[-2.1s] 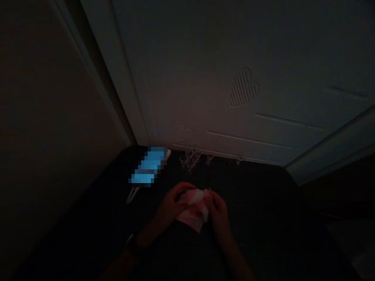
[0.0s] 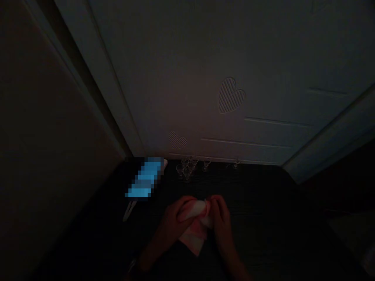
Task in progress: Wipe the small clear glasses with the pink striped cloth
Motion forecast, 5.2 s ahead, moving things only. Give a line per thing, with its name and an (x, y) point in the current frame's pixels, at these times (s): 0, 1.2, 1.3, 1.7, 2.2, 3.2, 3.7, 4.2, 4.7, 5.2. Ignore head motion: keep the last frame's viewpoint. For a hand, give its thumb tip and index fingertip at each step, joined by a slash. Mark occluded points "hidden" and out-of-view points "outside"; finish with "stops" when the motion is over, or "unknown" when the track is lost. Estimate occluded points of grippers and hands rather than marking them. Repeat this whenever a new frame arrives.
pink and white striped cloth: (195, 222) (192, 224) (192, 222) (202, 226) (195, 231) (192, 237) (185, 221) (186, 232) (202, 217) (198, 219)
small clear glass: hidden (210, 205) (211, 206) (211, 206) (202, 212) (201, 214) (194, 210) (213, 197) (218, 193) (217, 208)
left hand: (194, 216)/(196, 200) (189, 209)/(189, 208) (188, 207)/(189, 204) (199, 219)/(199, 211) (194, 215)/(195, 201) (194, 212)/(194, 213) (183, 200)/(183, 196) (184, 205)/(185, 197) (193, 214)/(199, 208) (187, 206)/(190, 202)
right hand: (214, 201)/(209, 203) (221, 199)/(217, 202) (223, 198)/(218, 202) (222, 199)/(216, 205) (214, 205)/(208, 210) (211, 210)/(205, 214) (201, 216)/(196, 215) (210, 208)/(206, 215) (218, 201)/(215, 199) (213, 205)/(210, 205)

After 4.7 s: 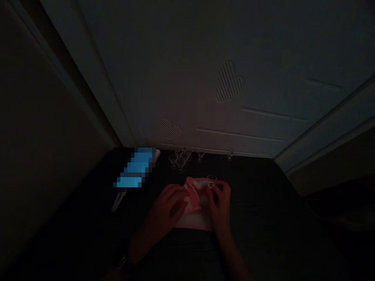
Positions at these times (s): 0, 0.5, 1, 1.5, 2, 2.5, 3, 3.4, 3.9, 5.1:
pink and white striped cloth: (194, 205) (191, 207) (189, 205) (187, 206) (187, 206) (187, 206) (187, 206) (182, 208) stops
small clear glass: (212, 182) (210, 197) (207, 195) (200, 195) (192, 198) (185, 198) (182, 199) (182, 201) (186, 198) (185, 195)
left hand: (186, 202)/(191, 196) (180, 195)/(183, 191) (179, 200)/(189, 194) (177, 197)/(186, 196) (186, 204)/(192, 190) (189, 201)/(187, 182) (187, 200)/(187, 189) (188, 199)/(189, 199) (187, 199)/(190, 197) (187, 200)/(190, 193)
right hand: (211, 190)/(208, 188) (206, 194)/(203, 193) (205, 194)/(201, 195) (199, 196)/(196, 200) (190, 206)/(191, 201) (190, 203)/(194, 198) (207, 195)/(205, 188) (200, 199)/(195, 200) (202, 195)/(199, 197) (206, 194)/(205, 188)

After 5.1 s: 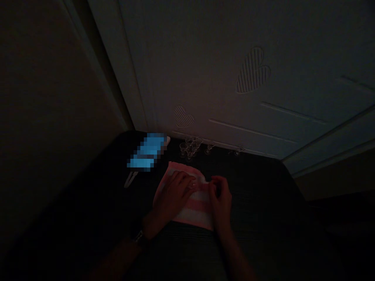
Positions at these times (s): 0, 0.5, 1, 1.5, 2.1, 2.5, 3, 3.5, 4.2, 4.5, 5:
pink and white striped cloth: (187, 196) (186, 195) (185, 195) (186, 195) (187, 194) (187, 193) (190, 191) (192, 191) (195, 190) (192, 188) (190, 186)
small clear glass: (192, 184) (192, 185) (192, 185) (195, 186) (196, 184) (193, 182) (188, 182) (186, 179) (190, 182) (191, 181) hidden
left hand: (194, 188)/(196, 183) (193, 188)/(195, 187) (191, 186)/(193, 184) (193, 187)/(194, 187) (192, 186)/(193, 186) (195, 185)/(191, 179) (193, 184)/(193, 179) (188, 181)/(190, 179) (193, 183)/(191, 181) stops
right hand: (213, 186)/(212, 179) (202, 190)/(201, 182) (203, 188)/(202, 184) (201, 190)/(202, 189) (202, 190)/(201, 191) (209, 186)/(207, 187) (211, 185)/(208, 183) (213, 186)/(211, 180) (219, 183)/(218, 177) (212, 190)/(210, 181) (204, 194)/(198, 182)

